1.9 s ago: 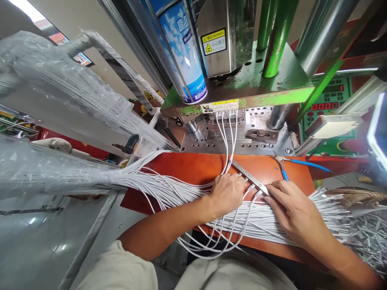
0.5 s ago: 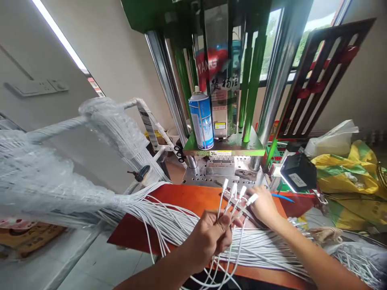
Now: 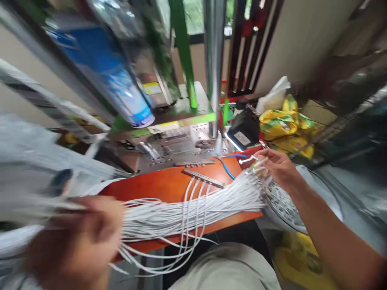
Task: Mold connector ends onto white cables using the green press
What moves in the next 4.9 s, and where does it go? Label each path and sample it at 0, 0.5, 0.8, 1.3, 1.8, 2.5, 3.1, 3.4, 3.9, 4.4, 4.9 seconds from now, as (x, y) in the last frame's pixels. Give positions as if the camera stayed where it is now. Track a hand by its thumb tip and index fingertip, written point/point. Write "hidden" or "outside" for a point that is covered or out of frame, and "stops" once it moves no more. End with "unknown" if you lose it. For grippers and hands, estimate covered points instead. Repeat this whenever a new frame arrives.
small bunch of white cables: (196, 205) (202, 197) (202, 192) (181, 149) (182, 156) (184, 165) (184, 169) (187, 160) stops
right hand: (258, 158)/(256, 158) (233, 180)/(228, 175) (216, 183)/(214, 182) (186, 125)/(188, 128) unknown

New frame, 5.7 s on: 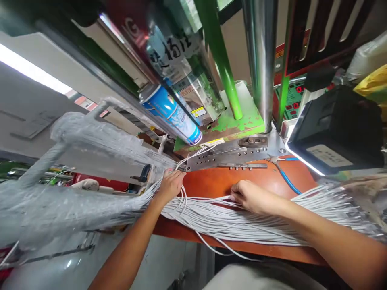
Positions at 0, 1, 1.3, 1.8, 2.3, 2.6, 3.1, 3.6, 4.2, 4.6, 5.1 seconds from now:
small bunch of white cables: (187, 160) (202, 162) stops
small bunch of white cables: hidden hidden hidden (223, 201) (228, 205) (224, 208) (229, 201) (231, 199) (231, 195) stops
metal connector jig bar: (248, 166) hidden hidden (245, 166) (240, 169) (238, 170) (238, 169) (238, 166) (237, 167) (235, 167) (235, 169)

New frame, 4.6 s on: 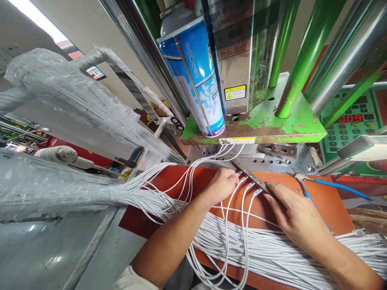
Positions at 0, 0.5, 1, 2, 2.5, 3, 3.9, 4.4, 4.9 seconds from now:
small bunch of white cables: (212, 159) (212, 159) (212, 159) (212, 159) (222, 152) (226, 154) (234, 148) (229, 150) (241, 210)
small bunch of white cables: (238, 209) (239, 209) (242, 221) (241, 226) (241, 210) stops
metal connector jig bar: (250, 176) (250, 179) (248, 177) (243, 180) (248, 182) (252, 185) (249, 188) stops
left hand: (237, 178)/(236, 185) (238, 175)/(234, 185) (247, 192)/(244, 199) (258, 198)/(251, 204) (231, 164)/(223, 147) (235, 154)/(233, 157) (246, 155)/(235, 156) (238, 144)/(240, 148) (247, 224)/(251, 236)
right hand: (267, 197)/(263, 191) (268, 199)/(263, 190) (267, 194)/(262, 188) (265, 194)/(259, 189) (266, 192)/(260, 189) (269, 193)/(262, 192) (250, 116)/(250, 123) (249, 120)/(253, 117) (269, 169)/(270, 172)

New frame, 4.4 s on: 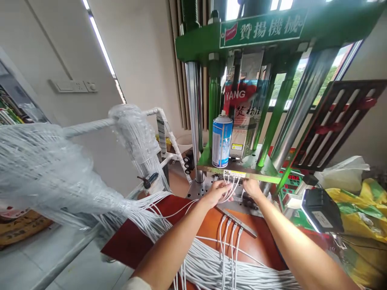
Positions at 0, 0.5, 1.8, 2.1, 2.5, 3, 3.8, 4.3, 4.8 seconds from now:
small bunch of white cables: (226, 189) (234, 227) hidden hidden hidden hidden hidden hidden hidden
small bunch of white cables: (229, 240) (229, 240) (229, 240) (229, 243) (238, 210) (233, 201) (232, 212) (232, 212) (232, 219)
metal connector jig bar: hidden (251, 206) (239, 212) stops
metal connector jig bar: (237, 222) (237, 222) (237, 222) (234, 218) (237, 186) hidden hidden hidden hidden
left hand: (234, 186)/(232, 190) (238, 228)/(239, 246) (203, 200)/(200, 190) (253, 284)/(243, 243) (243, 236)/(238, 240) (237, 195)/(237, 194) (226, 185)/(224, 180) (223, 182)/(224, 182) (230, 192)/(231, 185)
right hand: (239, 173)/(241, 172) (249, 209)/(250, 213) unknown

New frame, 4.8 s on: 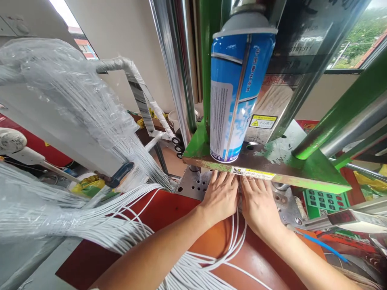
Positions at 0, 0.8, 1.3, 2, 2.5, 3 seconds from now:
small bunch of white cables: (238, 226) (238, 220) (239, 207) (239, 207) (239, 207) (208, 196)
left hand: (237, 190)/(239, 179) (239, 184)/(242, 173) outside/(151, 281) outside/(155, 267) outside (215, 240)/(205, 234)

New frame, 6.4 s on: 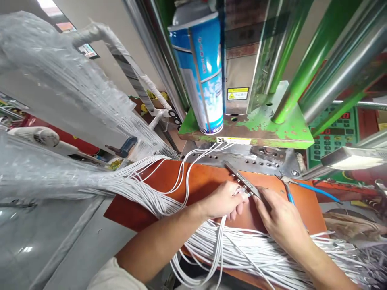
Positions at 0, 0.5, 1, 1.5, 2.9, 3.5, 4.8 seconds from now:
small bunch of white cables: (223, 224) (222, 226) (225, 219) (225, 218) (227, 213) (225, 219) (226, 224)
metal connector jig bar: (243, 180) (242, 180) (243, 180) (241, 180) (243, 180) (241, 182) (233, 186)
left hand: (249, 197)/(247, 204) (250, 197)/(246, 206) (244, 187)/(238, 196) (244, 185)/(239, 194) (236, 181)/(228, 190) (235, 180)/(231, 186) (232, 190)/(227, 192)
right hand: (256, 198)/(254, 195) (255, 200)/(253, 202) (257, 199)/(253, 193) (255, 202)/(251, 197) (261, 200)/(256, 194) (258, 202)/(254, 197) (255, 191)/(252, 176)

